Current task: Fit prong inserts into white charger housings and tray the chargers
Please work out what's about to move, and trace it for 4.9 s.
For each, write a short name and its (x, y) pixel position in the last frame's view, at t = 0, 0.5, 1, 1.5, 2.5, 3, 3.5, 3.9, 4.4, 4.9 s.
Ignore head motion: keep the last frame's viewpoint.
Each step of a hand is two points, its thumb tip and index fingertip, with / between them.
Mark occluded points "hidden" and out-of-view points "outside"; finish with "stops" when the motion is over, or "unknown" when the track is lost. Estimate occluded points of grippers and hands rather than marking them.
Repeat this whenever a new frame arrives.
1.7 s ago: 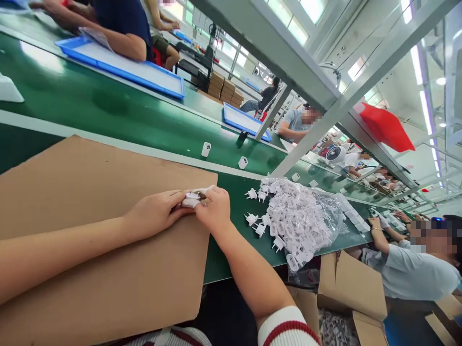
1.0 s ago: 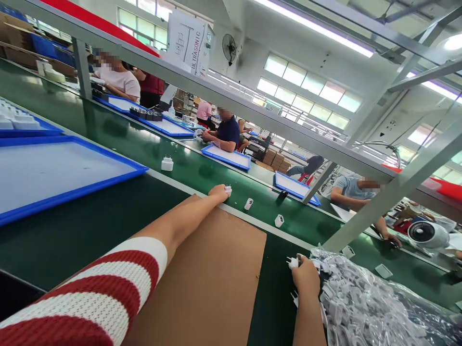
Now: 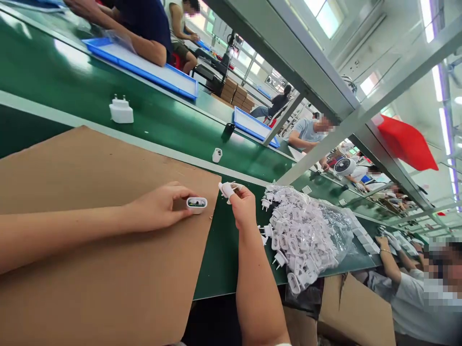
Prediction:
white charger housing: (196, 204) (176, 202) (161, 203) (162, 203) (200, 139) stops
white charger housing: (217, 155) (217, 155) (217, 155) (217, 155) hidden hidden hidden (189, 199) (174, 191) (169, 194)
white two-prong insert: (227, 190) (182, 197) (168, 200) (179, 199) (203, 129) stops
white two-prong insert: hidden hidden hidden hidden (238, 187) (230, 189) (232, 191) (208, 198) stops
left hand: (195, 210)/(199, 200) (197, 214)/(196, 212) (197, 213)/(187, 214) (197, 211)/(188, 213) unknown
right hand: (221, 185)/(224, 186) (203, 201)/(202, 198) (205, 207)/(190, 200) (201, 205)/(193, 196) (235, 196)/(238, 182) (223, 191)/(226, 184) (229, 185)/(225, 186) (207, 195)/(208, 192) (210, 194)/(209, 196) (208, 197)/(208, 191)

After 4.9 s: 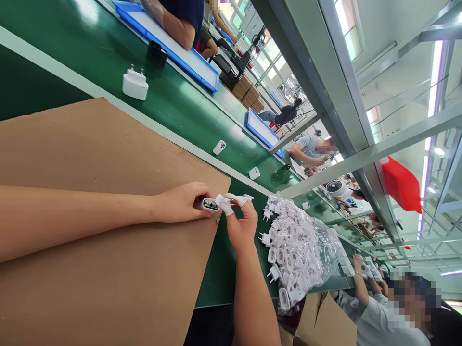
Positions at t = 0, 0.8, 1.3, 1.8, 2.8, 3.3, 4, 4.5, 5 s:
white charger housing: (209, 204) (205, 205) (205, 205) (205, 204) (214, 205) (222, 149) (200, 133) stops
white charger housing: (254, 173) (254, 173) (254, 173) (254, 173) (254, 173) (254, 173) (254, 173) (162, 113) (186, 177)
white two-prong insert: (222, 202) (215, 205) (215, 205) (215, 204) (218, 201) (225, 145) (205, 127) stops
white two-prong insert: (248, 198) (248, 198) (248, 198) (248, 198) (248, 198) (242, 202) stops
left hand: (212, 216)/(213, 204) (211, 215)/(204, 212) (209, 215)/(203, 212) (208, 214)/(203, 211) (216, 213)/(210, 210) (230, 154)/(225, 148) (162, 69)/(123, 79) (169, 124)/(165, 117) (189, 189)/(186, 181)
right hand: (223, 202)/(223, 196) (220, 209)/(208, 199) (223, 207)/(211, 199) (224, 212)/(211, 201) (215, 205)/(217, 190) (243, 202)/(240, 193) (238, 200)/(234, 189) stops

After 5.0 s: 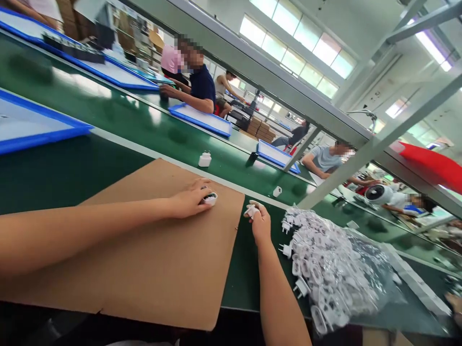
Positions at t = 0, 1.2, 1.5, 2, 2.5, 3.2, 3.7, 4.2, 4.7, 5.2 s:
white charger housing: (205, 161) (205, 161) (205, 161) (205, 161) hidden hidden hidden hidden (97, 136) (97, 136)
white charger housing: (210, 199) (212, 219) (215, 221) (218, 223) (217, 228) stops
white two-prong insert: (206, 154) (206, 154) (206, 154) (206, 154) hidden hidden hidden hidden (93, 128) (93, 128)
white two-prong insert: (251, 210) (228, 214) (226, 215) (222, 217) (230, 209) (230, 212) (227, 215) (228, 214) (219, 220) (217, 221)
left hand: (211, 206)/(210, 201) (216, 232)/(223, 212) (218, 233)/(220, 218) (219, 229)/(215, 227) (177, 137)/(171, 134) unknown
right hand: (253, 210)/(248, 204) (226, 219)/(232, 208) (227, 219)/(229, 207) (223, 220)/(224, 209) (230, 212)/(235, 207) (230, 215)/(231, 211) (227, 216)/(226, 212) (226, 212)/(227, 212) (225, 227)/(215, 219) (227, 226)/(215, 220)

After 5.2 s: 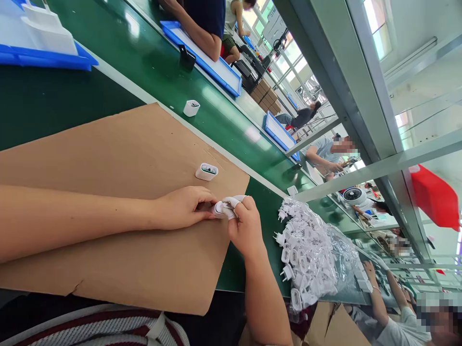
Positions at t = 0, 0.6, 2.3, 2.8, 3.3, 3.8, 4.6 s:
white charger housing: (191, 108) (191, 108) hidden hidden hidden (221, 195) hidden
white charger housing: (292, 190) (292, 190) (292, 190) (292, 190) (295, 156) (285, 215) (249, 214)
white two-prong insert: hidden hidden (269, 202) (267, 199) (268, 195) (266, 204) (244, 210)
left hand: (217, 214)/(217, 213) (217, 215)/(215, 214) (150, 24)/(126, 29) unknown
right hand: (234, 212)/(221, 203) (234, 215)/(221, 209) (268, 202)/(269, 197) (267, 198)/(267, 193) (268, 195)/(267, 191) (266, 201)/(264, 194) (251, 214)/(242, 204)

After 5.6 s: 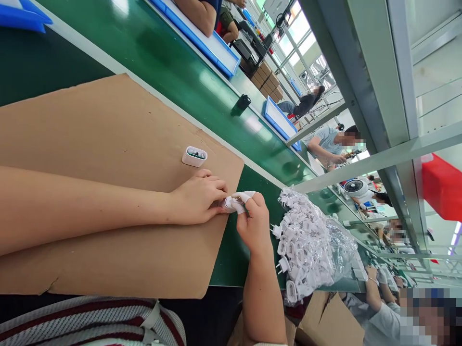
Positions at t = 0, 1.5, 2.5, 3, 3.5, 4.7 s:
white charger housing: (194, 157) (194, 157) (194, 157) (194, 157) (194, 157) (198, 166)
white charger housing: (227, 203) hidden (231, 219) hidden hidden outside
white two-prong insert: (232, 202) hidden (234, 196) hidden hidden outside
white two-prong insert: hidden hidden (293, 245) (276, 234) (262, 205) (206, 157)
left hand: (227, 206)/(223, 206) outside (240, 223)/(234, 214) unknown
right hand: (244, 209)/(231, 197) (272, 208)/(277, 206) (210, 222)/(223, 195) (284, 237)/(278, 231) (258, 203)/(261, 190) (217, 171)/(216, 162)

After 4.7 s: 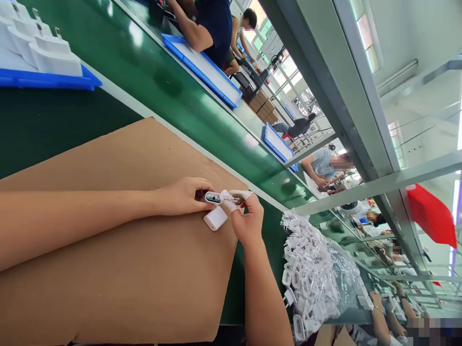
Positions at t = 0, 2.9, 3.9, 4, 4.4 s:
white charger housing: (215, 218) (215, 218) (221, 210) (221, 210) (221, 214)
white two-prong insert: hidden (276, 231) (253, 230) stops
white two-prong insert: hidden hidden (268, 215) (266, 205) (242, 213)
left hand: (218, 207)/(216, 200) (233, 201)/(228, 187) (226, 221)/(223, 209) (225, 220)/(222, 209) (227, 223)/(225, 214)
right hand: (229, 202)/(228, 194) (268, 230)/(269, 217) (265, 212)/(268, 211) (265, 204)/(267, 202) (246, 208)/(245, 202)

